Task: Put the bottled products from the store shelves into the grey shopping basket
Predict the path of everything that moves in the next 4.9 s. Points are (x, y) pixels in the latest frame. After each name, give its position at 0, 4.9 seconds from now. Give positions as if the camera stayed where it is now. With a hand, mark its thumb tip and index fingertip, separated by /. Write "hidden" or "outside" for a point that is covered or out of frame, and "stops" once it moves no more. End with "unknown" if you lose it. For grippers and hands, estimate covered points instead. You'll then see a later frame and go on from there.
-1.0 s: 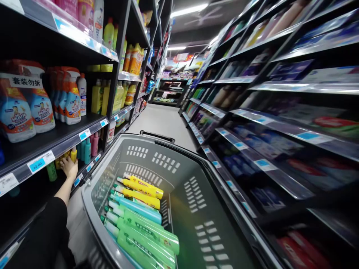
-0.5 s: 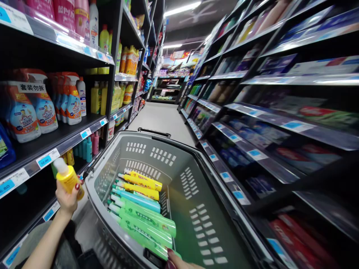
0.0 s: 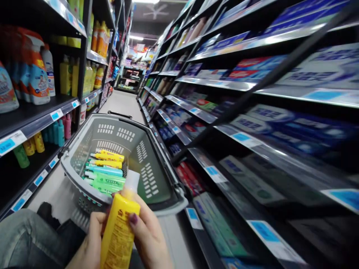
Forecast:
yellow spray bottle: (119, 228) (88, 255)
left hand: (119, 262)/(114, 222) (84, 264)/outside
right hand: (131, 213)/(116, 197) (98, 244)/(80, 224)

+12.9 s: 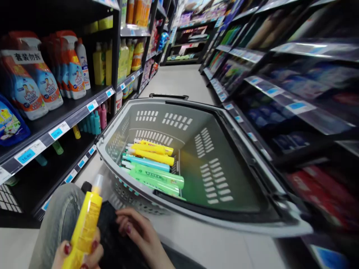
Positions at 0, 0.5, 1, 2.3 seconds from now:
yellow spray bottle: (85, 227) outside outside outside
left hand: (71, 243)/(89, 245) outside (100, 261)/outside (123, 257)/(125, 247)
right hand: (125, 226)/(116, 215) (136, 260)/(115, 234) (134, 248)/(116, 231) (128, 219)/(118, 211)

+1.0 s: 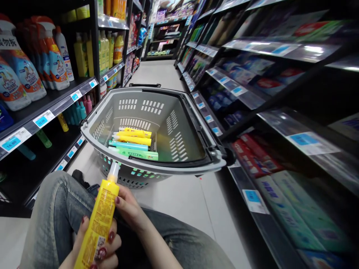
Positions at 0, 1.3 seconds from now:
left hand: (89, 214)/(108, 234) (108, 211)/(112, 208)
right hand: (115, 197)/(102, 193) (111, 181)/(104, 180)

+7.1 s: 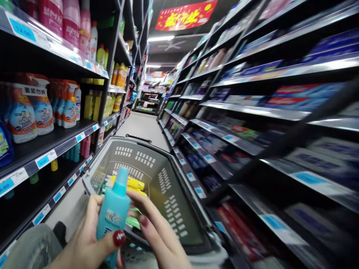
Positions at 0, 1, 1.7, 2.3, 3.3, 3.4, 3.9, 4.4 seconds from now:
teal spray bottle: (113, 218) (150, 258) (148, 260) (155, 261) (147, 236) (145, 239) (154, 181) hidden
left hand: (123, 232)/(115, 210) (131, 246)/outside (127, 246)/outside (137, 261)/outside outside/(153, 260) outside/(153, 261) (124, 192)/(130, 179) unknown
right hand: (136, 223)/(126, 199) (174, 198)/(164, 203) (175, 196)/(160, 199) (173, 196)/(161, 190) (149, 204)/(142, 192) (150, 205)/(142, 192) (321, 256)/(265, 228) outside

